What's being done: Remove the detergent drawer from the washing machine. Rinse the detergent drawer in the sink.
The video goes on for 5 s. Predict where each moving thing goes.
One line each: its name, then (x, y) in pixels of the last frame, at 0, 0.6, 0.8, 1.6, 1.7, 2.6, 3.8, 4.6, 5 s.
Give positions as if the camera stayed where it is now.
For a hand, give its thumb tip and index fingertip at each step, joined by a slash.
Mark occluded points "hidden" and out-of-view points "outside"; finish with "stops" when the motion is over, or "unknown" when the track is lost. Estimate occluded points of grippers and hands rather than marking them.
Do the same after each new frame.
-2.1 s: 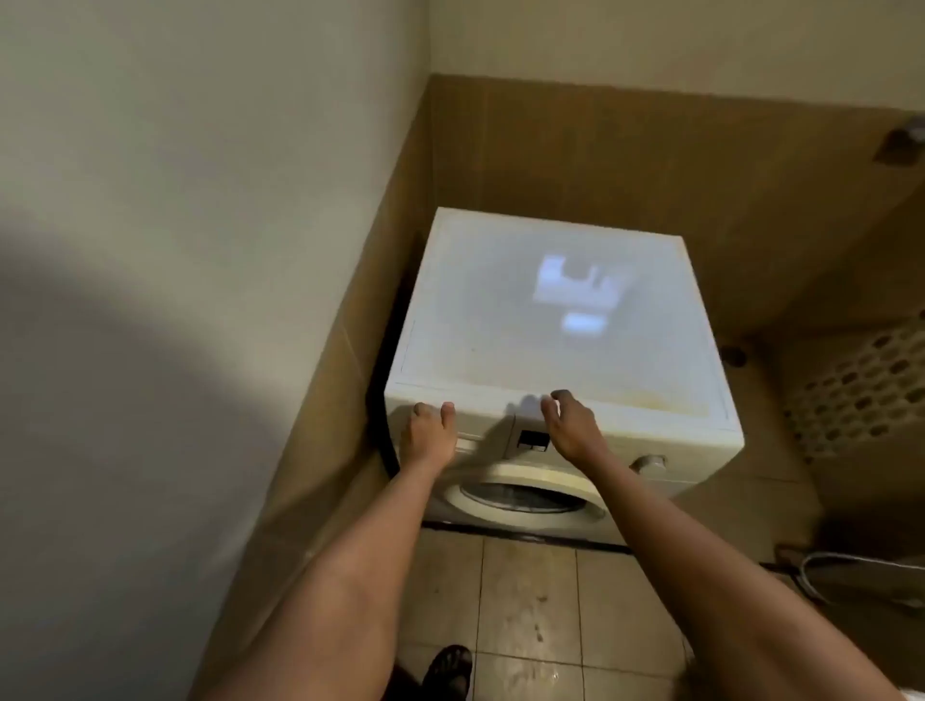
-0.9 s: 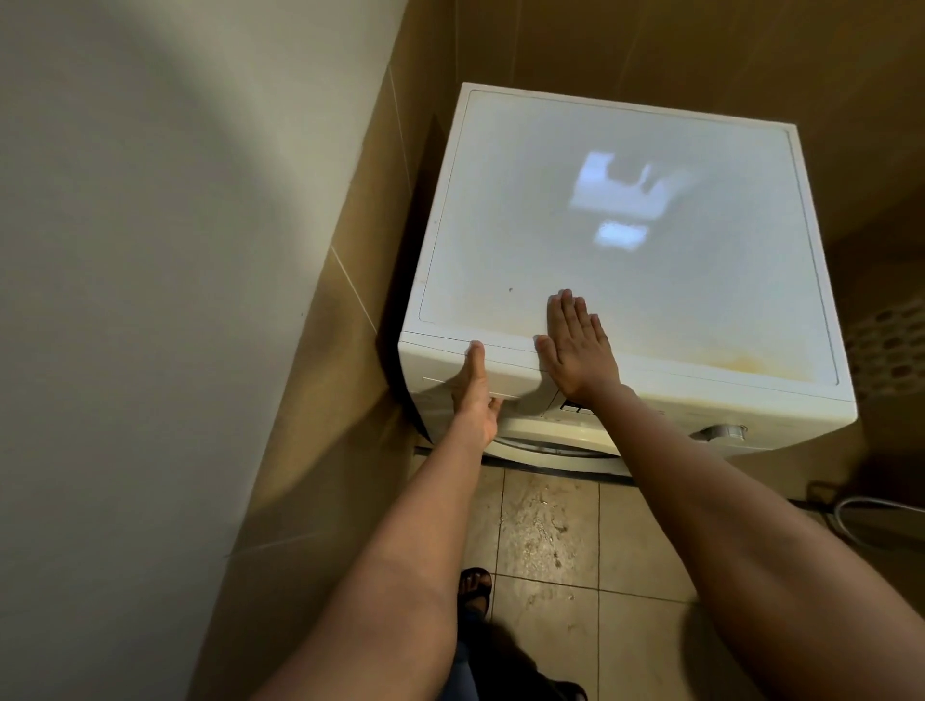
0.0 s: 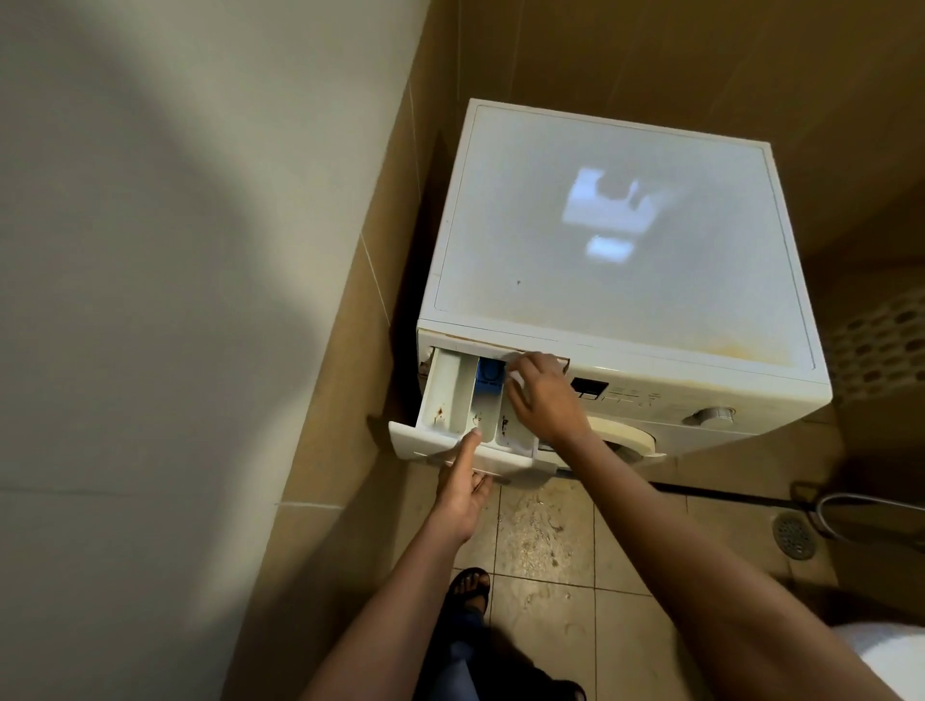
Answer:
white detergent drawer with blue insert: (476, 406) (473, 410) (472, 410) (475, 417) (475, 420) (556, 521) outside hidden hidden
left hand: (481, 436)/(475, 447) (482, 438)/(470, 446) (484, 438)/(470, 443) (484, 459)/(476, 453) (483, 469)/(475, 461) (548, 586)/(543, 561) outside unknown
right hand: (510, 380)/(510, 368) (488, 368)/(504, 387) (486, 369)/(502, 385) (484, 380)/(507, 391) (483, 389)/(507, 399) (662, 503)/(658, 496) outside unknown

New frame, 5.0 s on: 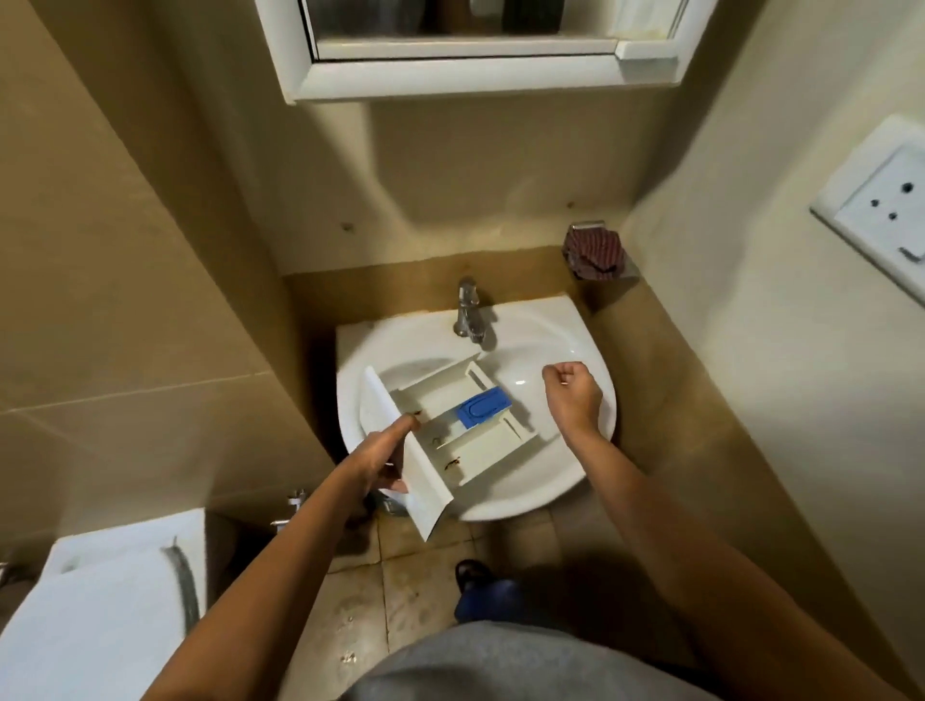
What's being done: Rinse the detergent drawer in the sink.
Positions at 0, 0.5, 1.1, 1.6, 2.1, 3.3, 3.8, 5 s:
white detergent drawer with blue insert: (452, 429) (469, 400) (485, 398) stops
left hand: (420, 420)/(414, 442) (442, 380)/(435, 415) (454, 377)/(442, 403) (462, 370)/(446, 401) (452, 362)/(430, 399) (448, 363)/(441, 404) (444, 363)/(446, 406) (444, 363)/(422, 368)
right hand: (548, 367)/(550, 371) (464, 297)/(465, 293) (478, 293)/(477, 287) (493, 290)/(491, 293) (470, 353)/(464, 346) (475, 360)/(468, 358) (472, 390)/(470, 399) (482, 388)/(490, 400)

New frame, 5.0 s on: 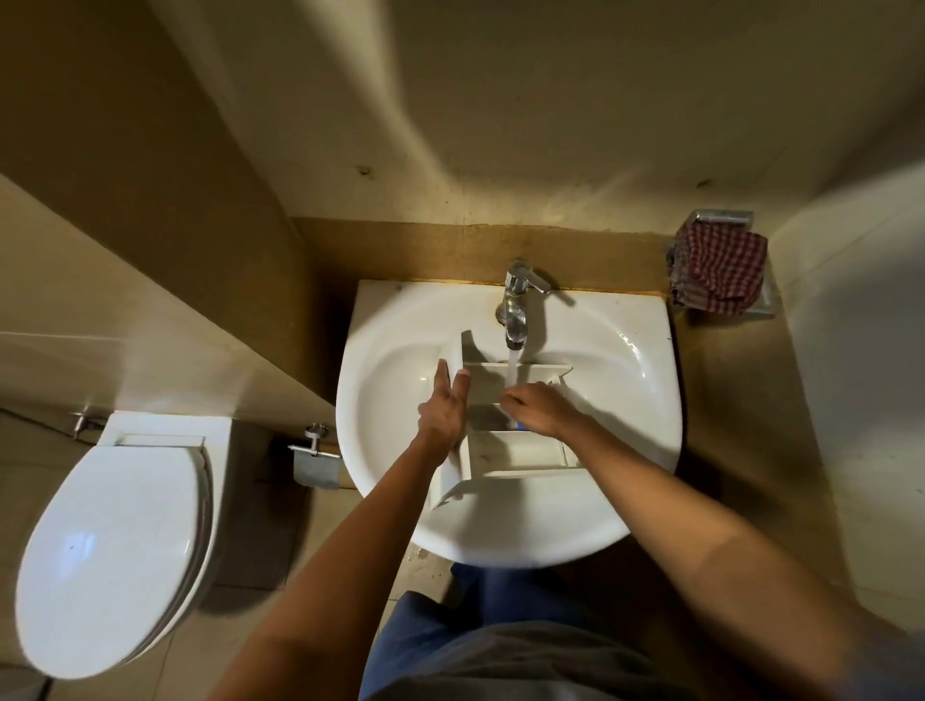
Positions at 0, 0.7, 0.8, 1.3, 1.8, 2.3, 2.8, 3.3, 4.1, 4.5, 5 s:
right hand: (508, 401)/(512, 420) (505, 379)/(498, 375) (492, 374)/(483, 368) (513, 388)/(512, 373) (558, 388)/(557, 362) (518, 395)/(515, 369) (481, 394)/(486, 403) (528, 397)/(531, 399) (484, 399)/(482, 401) (472, 396)/(469, 403) (483, 391)/(477, 396)

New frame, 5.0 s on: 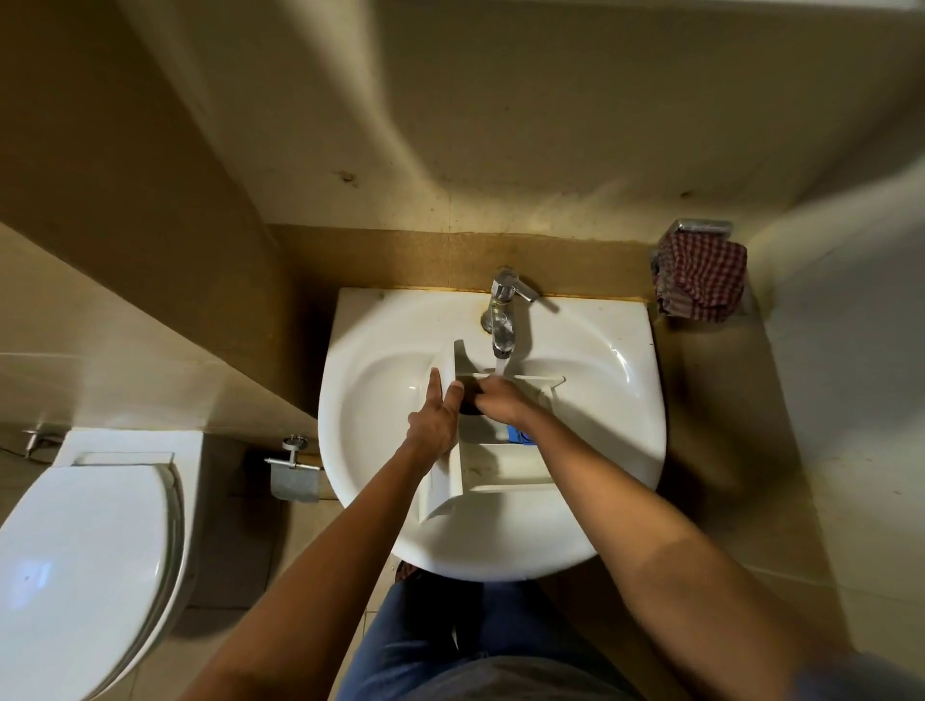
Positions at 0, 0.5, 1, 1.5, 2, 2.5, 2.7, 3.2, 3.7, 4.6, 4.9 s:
right hand: (471, 399)/(465, 405) (491, 367)/(489, 356) (468, 434)/(471, 439) (505, 392)/(496, 398) (478, 394)/(474, 399) (518, 464)/(524, 481) (475, 466)/(476, 480) (515, 371)/(503, 371) (487, 358)/(483, 352) (530, 436)/(533, 415) (507, 431)/(515, 431)

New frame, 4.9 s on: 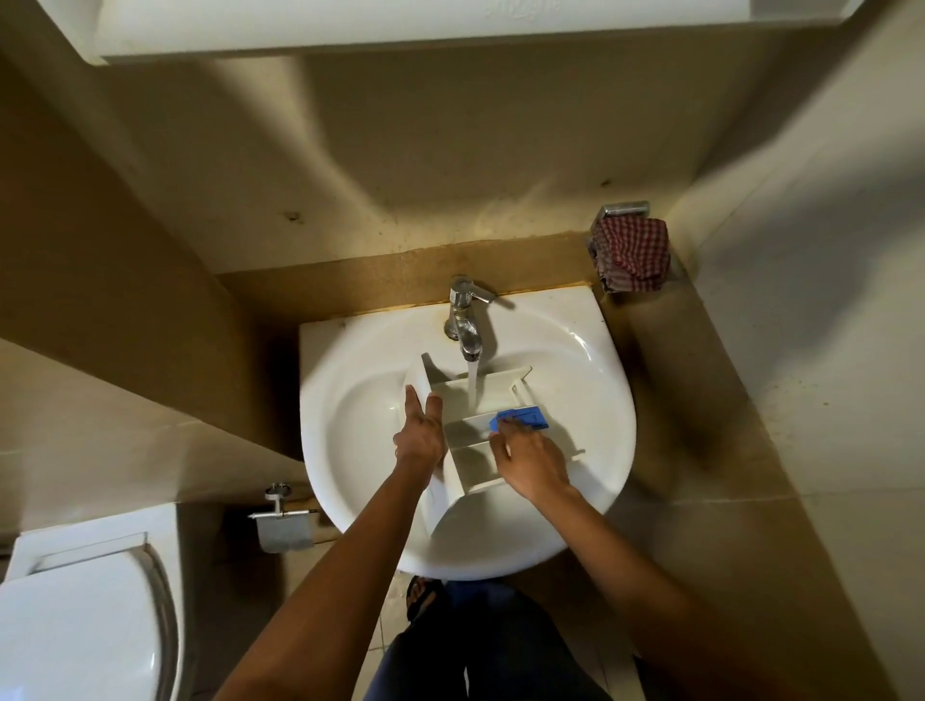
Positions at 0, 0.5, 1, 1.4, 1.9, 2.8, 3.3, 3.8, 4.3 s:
right hand: (495, 431)/(502, 430) (459, 369)/(459, 361) (439, 395)/(431, 383) (498, 392)/(486, 374) (468, 369)/(462, 366) (509, 436)/(514, 412) (463, 362)/(457, 359) (457, 369)/(454, 368) (451, 430)/(455, 446)

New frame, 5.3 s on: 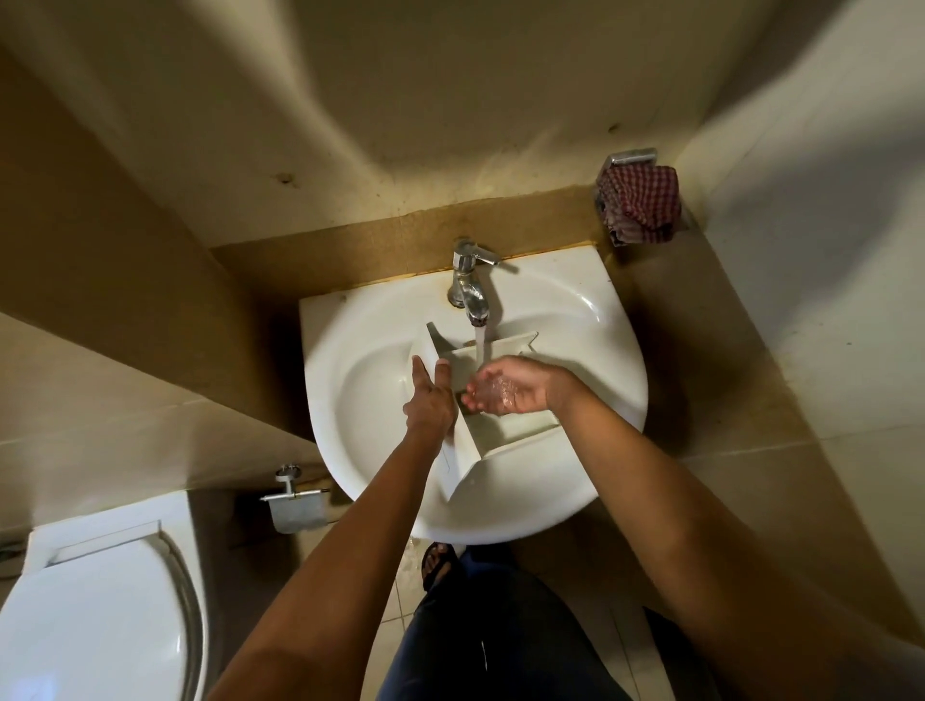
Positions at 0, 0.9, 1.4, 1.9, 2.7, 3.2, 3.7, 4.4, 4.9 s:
left hand: (439, 361)/(414, 360) (446, 369)/(422, 383) stops
right hand: (473, 382)/(467, 390) (519, 426)/(533, 452) (482, 328)/(473, 331) (470, 360)/(468, 362) (482, 457)/(491, 475) (481, 326)/(477, 327) (476, 360)/(473, 358) (566, 445)/(533, 407) (505, 349)/(498, 345)

